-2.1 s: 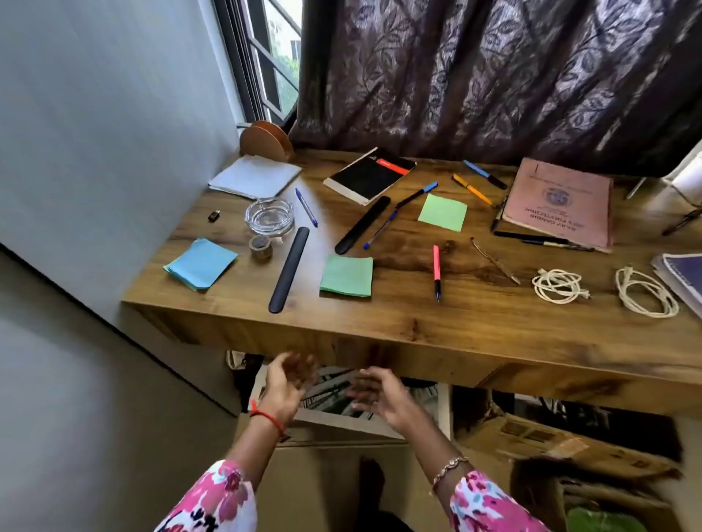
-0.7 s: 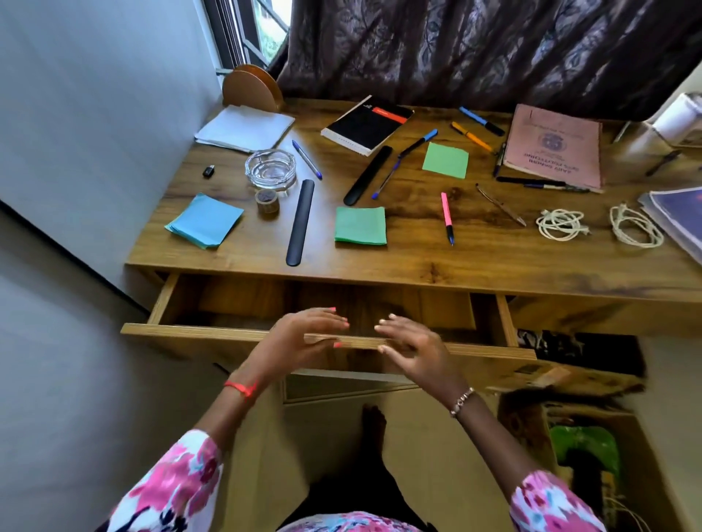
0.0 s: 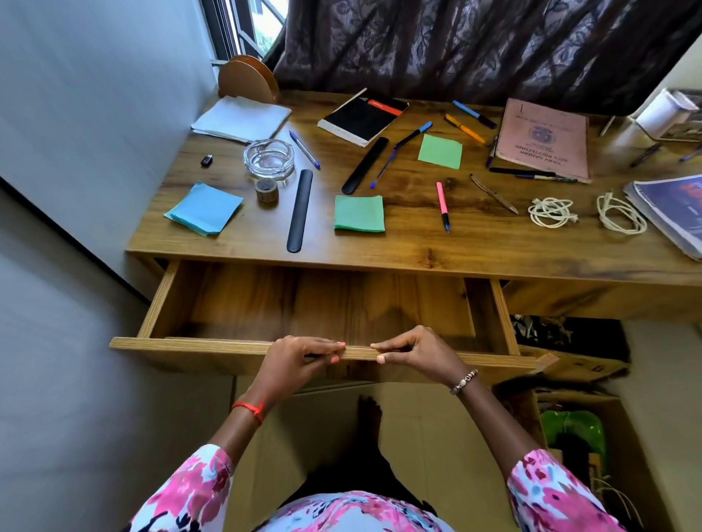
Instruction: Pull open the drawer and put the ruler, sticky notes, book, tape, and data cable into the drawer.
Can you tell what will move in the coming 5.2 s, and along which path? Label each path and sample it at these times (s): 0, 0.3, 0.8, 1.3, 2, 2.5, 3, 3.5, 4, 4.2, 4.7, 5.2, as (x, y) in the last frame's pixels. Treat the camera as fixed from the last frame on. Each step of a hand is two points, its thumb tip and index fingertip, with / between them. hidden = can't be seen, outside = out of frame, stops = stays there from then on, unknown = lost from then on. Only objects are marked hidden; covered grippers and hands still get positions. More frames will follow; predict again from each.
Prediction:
wooden desk drawer: (332, 316) (325, 331) (322, 356) (321, 373) (321, 387) (318, 396) (321, 422) (324, 427) (322, 430) (324, 420) (326, 407) (326, 407)
left hand: (336, 361)/(344, 342) (334, 390)/(341, 372) (326, 444)/(341, 434) (320, 483)/(339, 474) (316, 528)/(337, 520) outside outside outside outside outside (274, 270)/(267, 231) (279, 264)/(265, 227)
right hand: (377, 358)/(373, 346) (378, 380)/(377, 380) (375, 440)/(373, 439) (374, 477)/(371, 471) (375, 522)/(370, 510) outside outside outside outside outside (312, 271)/(317, 270) (290, 237)/(312, 229)

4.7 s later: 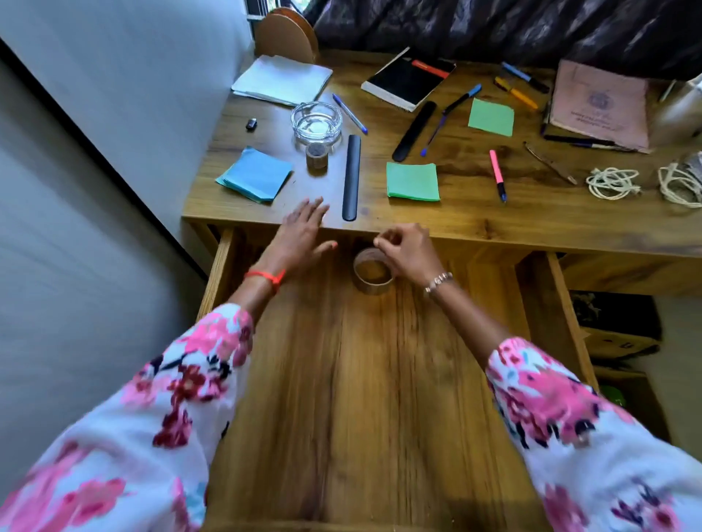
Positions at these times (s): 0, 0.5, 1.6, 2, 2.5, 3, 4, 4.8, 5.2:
black rounded ruler: (351, 178) (352, 174) (266, 295) (265, 298) (257, 280) stops
black rounded ruler: (415, 131) (415, 131) (415, 131) (415, 131) (415, 131) (414, 126) (311, 297) (293, 296) (275, 334)
left hand: (333, 239)/(325, 199) (335, 233)/(319, 195) (239, 281)/(233, 247) (242, 282)/(233, 247) (308, 237)/(305, 202) (327, 214)/(328, 186) (243, 279)/(252, 244) (246, 276)/(247, 245) (246, 275)/(246, 245)
right hand: (375, 240)/(378, 239) (346, 205)/(367, 198) (256, 330)/(257, 340) (260, 331)/(271, 339) (373, 176)/(369, 192) (390, 145)/(409, 136) (310, 345)/(319, 345) (307, 343)/(306, 344) (283, 260)/(286, 264)

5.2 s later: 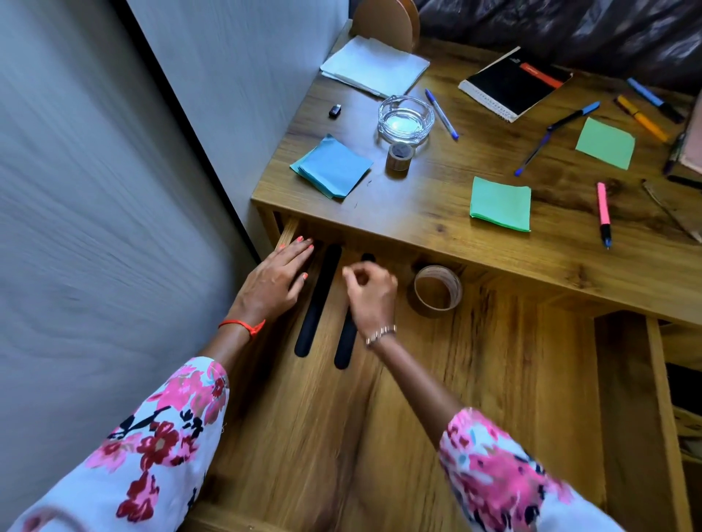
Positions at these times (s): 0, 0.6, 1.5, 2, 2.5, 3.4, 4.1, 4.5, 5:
blue sticky notes: (331, 167) (321, 166) (348, 313) (308, 407) (265, 394) stops
green sticky note with curled corner: hidden hidden (311, 307) (253, 360) (281, 397) (288, 423) (301, 416) stops
green sticky note stack: (500, 204) (500, 204) (500, 204) (500, 204) (500, 204) (500, 204) (500, 204) (490, 207) (405, 332)
left hand: (303, 271)/(309, 240) (307, 271)/(309, 241) (311, 316)/(312, 311) (227, 349)/(220, 337) (249, 384)/(248, 371) (265, 416)/(257, 387) (317, 373)/(316, 340) (323, 365)/(327, 336) (311, 379)/(310, 352)
right hand: (347, 267)/(348, 270) (320, 179)/(347, 143) (359, 313)/(364, 297) (315, 412)/(324, 408) (336, 375)/(339, 402) (320, 408)/(323, 405) (496, 229)/(507, 204) (493, 235)/(490, 233) (399, 364)/(400, 354)

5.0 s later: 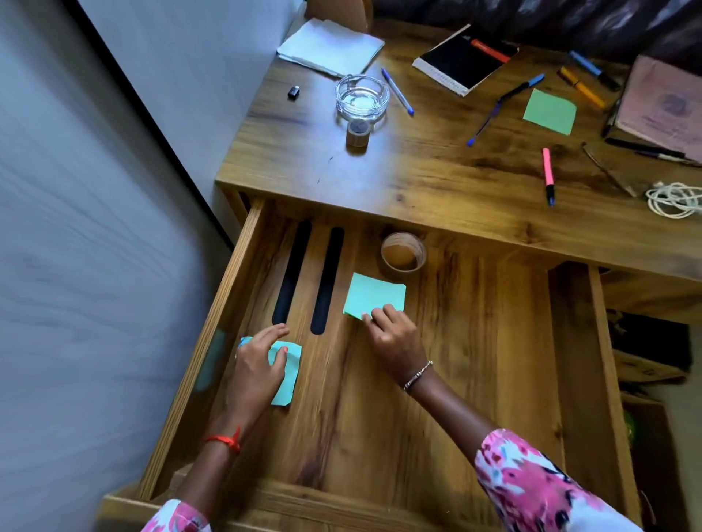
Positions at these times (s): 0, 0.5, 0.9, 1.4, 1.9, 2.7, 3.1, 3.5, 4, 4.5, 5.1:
green sticky note stack: (374, 298) (381, 310) stops
flat green sticky note: (550, 111) (550, 111) (550, 111) (550, 111) (546, 109) (559, 92) (454, 247) (375, 378) (365, 377) stops
left hand: (285, 345)/(283, 321) (309, 348)/(314, 326) (386, 276)/(390, 251) (454, 211)/(447, 174) (453, 207)/(448, 174) (450, 208)/(446, 174) (417, 204)/(412, 195) (341, 355)/(343, 334) (346, 409)/(355, 362) (353, 418)/(359, 368) (525, 458)/(509, 372)
right hand: (369, 326)/(368, 316) (377, 333)/(385, 330) (455, 285)/(453, 291) (560, 130)/(566, 128) (537, 122)/(566, 94) (559, 106)/(579, 97) (470, 261)/(480, 245) (393, 390)/(401, 381) (383, 385)/(394, 378) (434, 402)/(440, 396) (673, 513)/(660, 500)

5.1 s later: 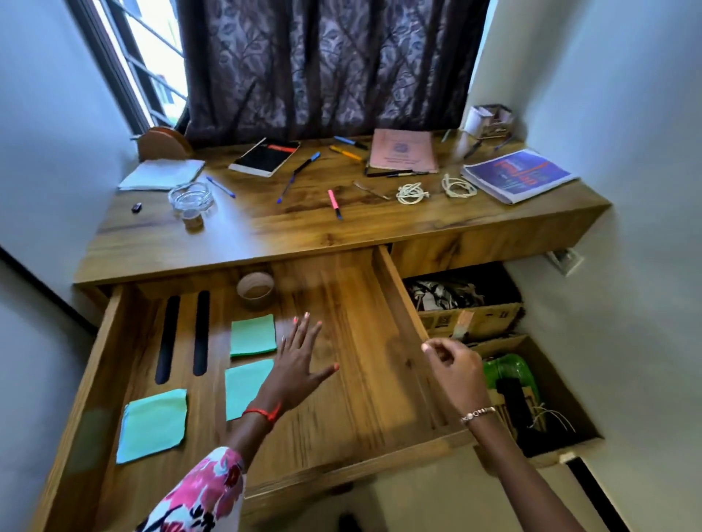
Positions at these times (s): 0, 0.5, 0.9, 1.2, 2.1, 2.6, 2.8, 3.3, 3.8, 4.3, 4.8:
purple notebook: (519, 174) (519, 174) (519, 174) (519, 174) (510, 188) (507, 196) (508, 199) (526, 184) (467, 255) (388, 331) (338, 337)
left hand: (343, 362)/(320, 316) (458, 336)/(434, 291) (535, 278)/(518, 251) (548, 247)/(531, 226) (496, 167)/(480, 159) (493, 171)/(475, 171) (498, 174)/(482, 178) (509, 163)/(506, 159) (470, 251)/(463, 244) (375, 336)/(365, 329) (326, 355)/(317, 332)
right hand: (427, 346)/(425, 346) (528, 365)/(531, 356) (613, 316)/(606, 322) (625, 277)/(618, 284) (551, 180)/(553, 185) (539, 181)/(543, 182) (542, 182)/(549, 181) (582, 156)/(568, 159) (525, 229)/(507, 217) (433, 296)/(429, 281) (370, 316)/(373, 302)

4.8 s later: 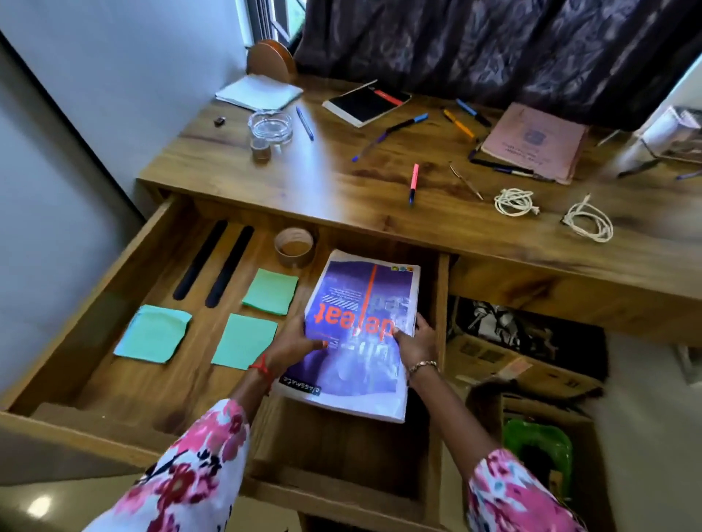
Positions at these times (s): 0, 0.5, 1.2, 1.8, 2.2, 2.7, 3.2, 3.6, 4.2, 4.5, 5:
purple notebook: (353, 331) (366, 326) (371, 327) (358, 310) stops
black notepad with orange stripe: (366, 103) (366, 103) (366, 103) (366, 103) (366, 103) (366, 103) (366, 103) (366, 103) (368, 101) (368, 99) (383, 79)
left hand: (320, 352)/(324, 322) (336, 351)/(326, 311) (346, 356)/(325, 302) (383, 337)/(375, 296) (478, 314)/(465, 278) (541, 290)/(528, 267) (474, 200)/(467, 188) (389, 120)/(384, 130) (367, 110)/(345, 118) (367, 109)/(354, 118) (380, 107)/(375, 87)
right hand: (391, 330)/(404, 315) (401, 333)/(410, 319) (396, 354)/(402, 331) (411, 345)/(409, 326) (524, 336)/(515, 324) (649, 320)/(633, 313) (585, 224)/(573, 222) (513, 124)/(501, 128) (433, 101)/(429, 100) (425, 104)/(420, 103) (478, 79)/(473, 76)

